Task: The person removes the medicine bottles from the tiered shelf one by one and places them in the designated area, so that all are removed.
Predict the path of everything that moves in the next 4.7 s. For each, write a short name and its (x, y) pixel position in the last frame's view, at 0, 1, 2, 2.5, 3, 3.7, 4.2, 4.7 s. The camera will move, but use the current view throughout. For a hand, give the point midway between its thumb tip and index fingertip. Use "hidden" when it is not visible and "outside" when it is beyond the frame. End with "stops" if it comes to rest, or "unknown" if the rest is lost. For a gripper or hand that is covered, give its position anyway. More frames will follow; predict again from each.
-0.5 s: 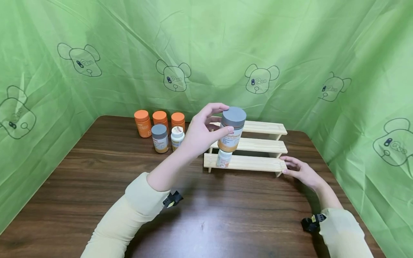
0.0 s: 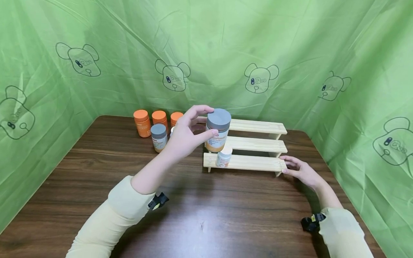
gray-capped medicine bottle: (217, 130) (179, 130) (142, 126) (136, 128) (139, 133) (141, 138) stops
left hand: (215, 120) (173, 121) (133, 118) (127, 121) (131, 125) stops

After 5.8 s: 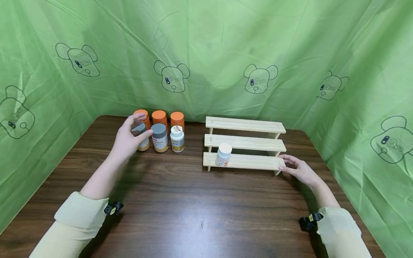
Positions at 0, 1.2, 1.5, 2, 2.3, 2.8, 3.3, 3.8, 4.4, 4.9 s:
small white medicine bottle with pale pink cap: (223, 155) (223, 155) (223, 155) (223, 155) (223, 155) (223, 155) (224, 155) (223, 155) (219, 156) (214, 157)
left hand: (147, 122) (190, 133) (200, 136) (215, 139) (220, 140) (224, 143) (227, 148) (226, 149) (222, 150) (217, 150)

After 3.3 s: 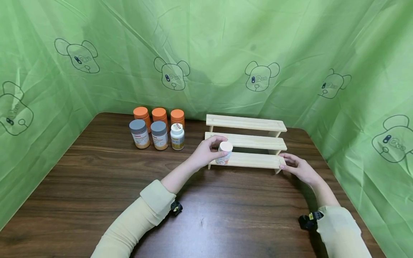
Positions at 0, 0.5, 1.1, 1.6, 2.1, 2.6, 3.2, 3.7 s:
small white medicine bottle with pale pink cap: (224, 153) (224, 154) (219, 155) (215, 155) (206, 155) (196, 154) (185, 154) (177, 153)
left hand: (227, 147) (226, 148) (222, 149) (217, 149) (208, 148) (197, 148) (184, 149) (177, 148)

